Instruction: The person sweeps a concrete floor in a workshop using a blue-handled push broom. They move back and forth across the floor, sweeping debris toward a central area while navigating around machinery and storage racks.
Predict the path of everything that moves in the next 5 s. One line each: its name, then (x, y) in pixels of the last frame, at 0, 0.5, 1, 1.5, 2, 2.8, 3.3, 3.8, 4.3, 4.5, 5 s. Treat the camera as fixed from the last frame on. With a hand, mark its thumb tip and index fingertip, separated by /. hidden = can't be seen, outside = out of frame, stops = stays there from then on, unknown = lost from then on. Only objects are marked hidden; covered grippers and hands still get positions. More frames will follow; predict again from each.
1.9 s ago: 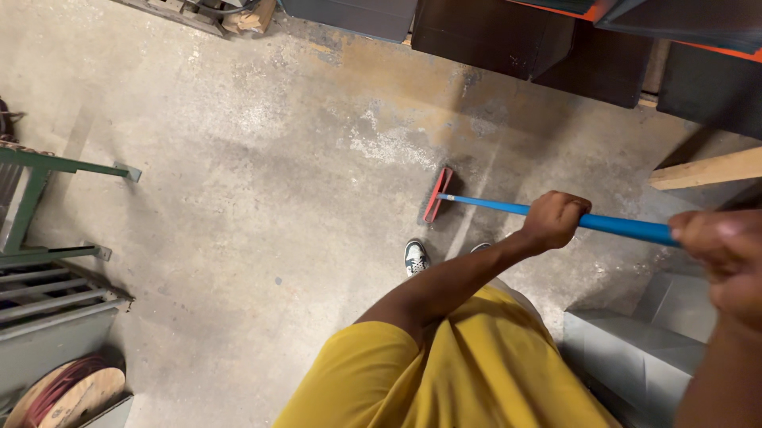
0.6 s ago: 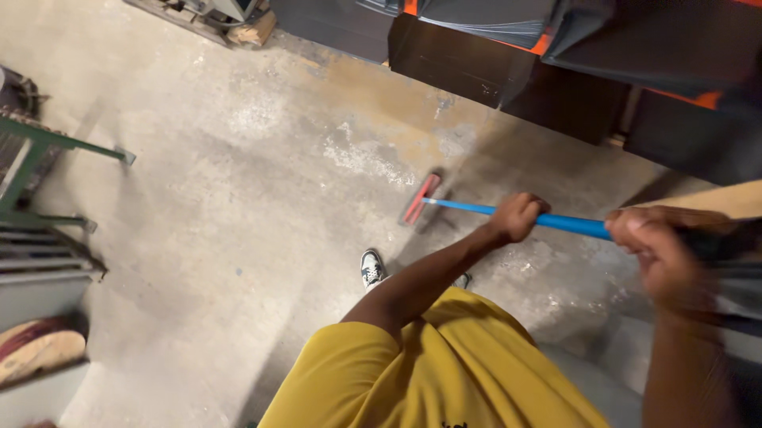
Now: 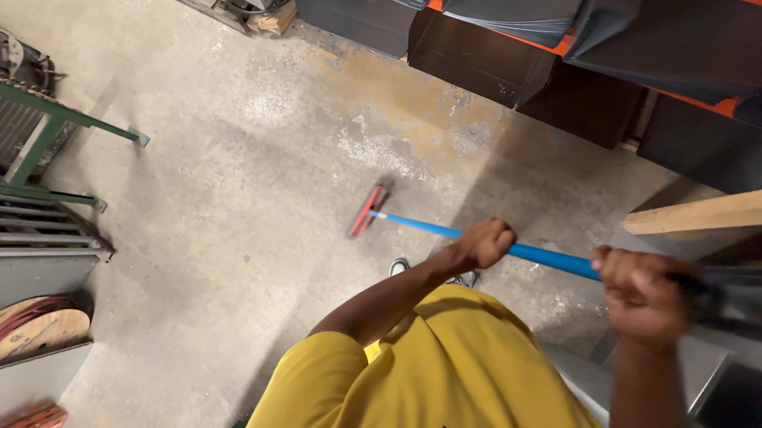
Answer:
blue-handled push broom: (452, 233) (373, 239) (491, 227) (612, 238) (506, 200) (611, 226) (711, 252) (572, 202) (465, 161) (497, 170) (554, 195)
left hand: (513, 235)/(498, 249) (414, 246)/(410, 259) (535, 220)/(527, 234) (654, 224)/(661, 236) (553, 203)/(536, 215) (650, 228)/(649, 222) outside (615, 213)/(600, 217) (478, 184)/(474, 186) (523, 191)/(515, 201) (602, 220)/(590, 236)
right hand: (645, 276)/(647, 300) (459, 279)/(474, 298) (646, 239)/(641, 238) outside (665, 241)/(676, 254) outside outside outside (545, 202)/(536, 207) (594, 220)/(593, 224) (737, 280)/(736, 290)

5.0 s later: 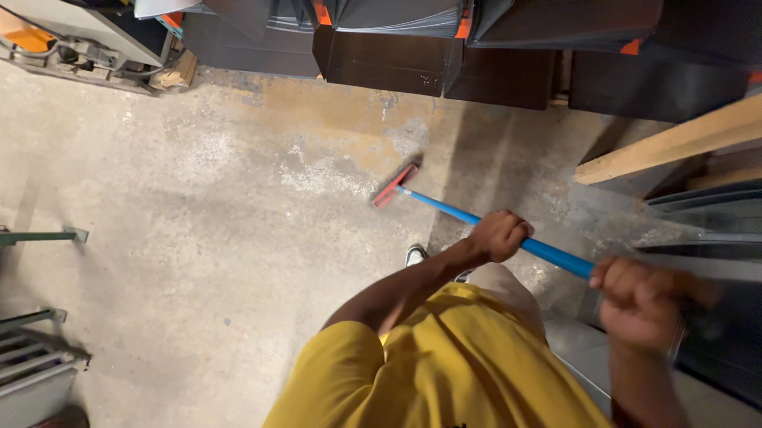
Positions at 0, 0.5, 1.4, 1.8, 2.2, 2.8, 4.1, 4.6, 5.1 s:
blue-handled push broom: (474, 220) (445, 167) outside (673, 231) (651, 227) outside (441, 183) (426, 162) (337, 87)
left hand: (529, 227)/(524, 241) (477, 182)/(464, 190) (738, 201)/(723, 230) (726, 202)/(721, 226) (681, 186)/(679, 207) (729, 184)/(716, 216) (359, 173)/(387, 203) (356, 144)/(379, 170) outside/(302, 8)
right hand: (642, 294)/(645, 303) (518, 230)/(525, 247) outside outside outside outside (441, 194)/(447, 192) (434, 177)/(442, 178) (338, 105)/(356, 109)

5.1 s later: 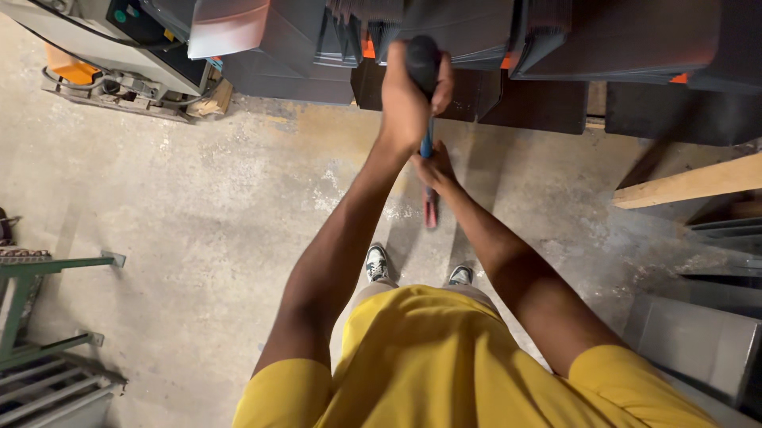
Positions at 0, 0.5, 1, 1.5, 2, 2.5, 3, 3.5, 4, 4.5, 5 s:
blue-handled push broom: (426, 145) (435, 187) (411, 211) (316, 174) (376, 172) (291, 153) (230, 167) (316, 190) (161, 127) (281, 202) (291, 203)
left hand: (410, 44)/(434, 92) (338, 117)/(363, 163) (330, 167)/(349, 198) (222, 81)/(260, 134) (281, 160)/(310, 182) (177, 143)/(220, 159) (49, 159)/(100, 186) (217, 167)/(242, 187) (7, 36)/(55, 82) (170, 164)/(193, 188) (192, 157)/(215, 178)
right hand: (409, 153)/(423, 154) (429, 191)/(435, 202) (421, 210)/(419, 221) (326, 178)/(337, 190) (385, 177)/(391, 186) (314, 166)/(323, 166) (267, 176)/(275, 181) (338, 196)/(342, 203) (205, 143)/(222, 149) (310, 207)/(314, 218) (321, 201)/(321, 211)

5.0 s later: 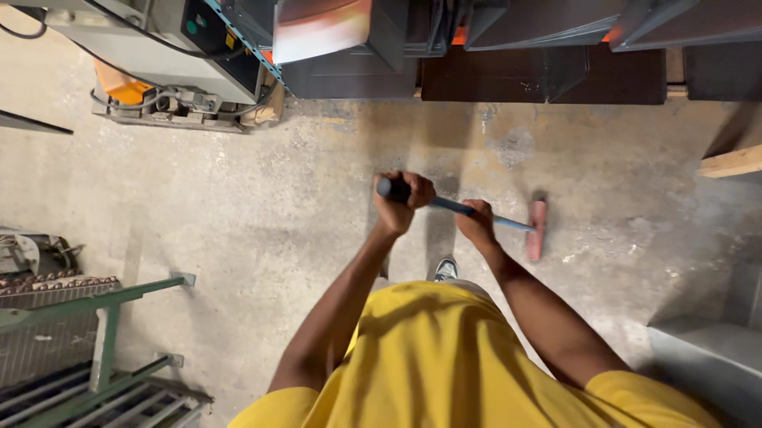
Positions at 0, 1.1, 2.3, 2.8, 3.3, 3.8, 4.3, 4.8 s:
blue-handled push broom: (462, 209) (446, 226) (373, 209) (282, 180) (277, 196) (355, 228) (277, 197) (309, 175)
left hand: (391, 171)/(417, 191) (373, 190)/(394, 216) (289, 216)/(315, 230) (154, 162)/(200, 175) (136, 170)/(172, 192) (262, 195)/(280, 219) (170, 135)/(210, 179) (199, 175)/(229, 195)
right hand: (463, 204)/(462, 213) (455, 220)/(453, 230) (395, 208)/(399, 213) (310, 178)/(314, 188) (308, 196)/(313, 207) (377, 226)/(375, 234) (294, 194)/(307, 208) (337, 180)/(342, 181)

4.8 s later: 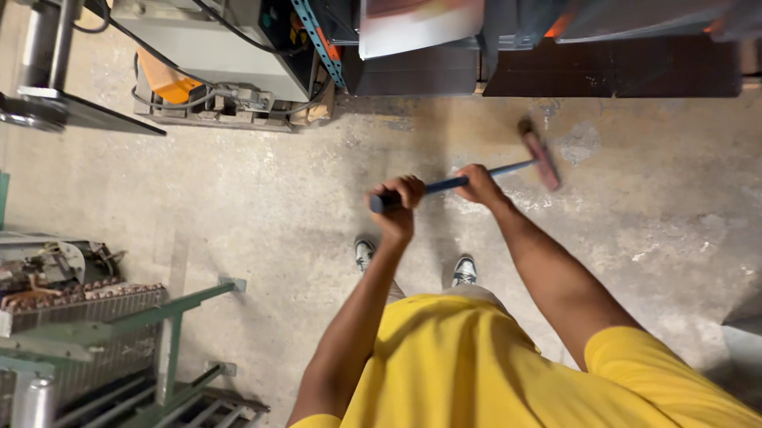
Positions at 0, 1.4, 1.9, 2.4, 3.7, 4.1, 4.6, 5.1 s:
blue-handled push broom: (457, 182) (403, 222) (324, 174) (335, 220) (262, 202) (315, 185) (172, 174) (223, 191)
left hand: (377, 187)/(406, 208) (319, 183)/(334, 208) (236, 97)/(266, 147) (230, 185)/(253, 221) (138, 201)/(167, 225) (228, 202)/(255, 218) (45, 149)/(89, 186) (83, 209)/(118, 231)
right hand: (457, 185)/(461, 187) (412, 221)/(412, 229) (347, 176)/(346, 187) (356, 212)/(361, 224) (298, 201)/(306, 207) (347, 186)/(350, 185) (235, 183)/(236, 171) (274, 188)/(277, 192)

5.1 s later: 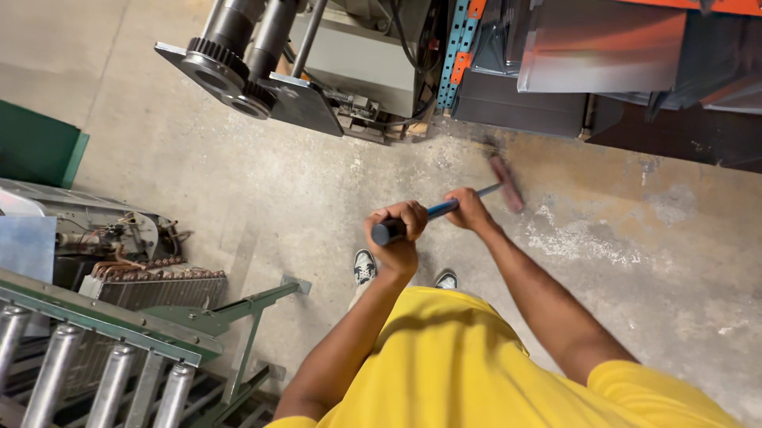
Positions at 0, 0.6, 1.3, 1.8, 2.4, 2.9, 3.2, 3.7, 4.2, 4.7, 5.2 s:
blue-handled push broom: (446, 207) (429, 212) (365, 223) (402, 245) (296, 170) (401, 252) (402, 254) (335, 192) (365, 190) (297, 178) (241, 154)
left hand: (382, 211)/(405, 240) (375, 236)/(409, 256) (260, 207)/(275, 241) (327, 218)/(332, 247) (182, 101)/(197, 144) (334, 193)/(334, 222) (349, 200)/(350, 223) (274, 114)/(287, 172) (265, 200)/(295, 225) (199, 188)/(216, 220) (89, 116)/(127, 166)
right hand: (448, 207)/(453, 211) (425, 215)/(431, 215) (378, 225)/(392, 235) (412, 246)/(422, 254) (313, 175)/(323, 190) (415, 259)/(414, 268) (416, 258)/(413, 267) (343, 193)/(347, 210) (383, 202)/(381, 195) (325, 189)/(334, 189) (285, 182)/(296, 180)

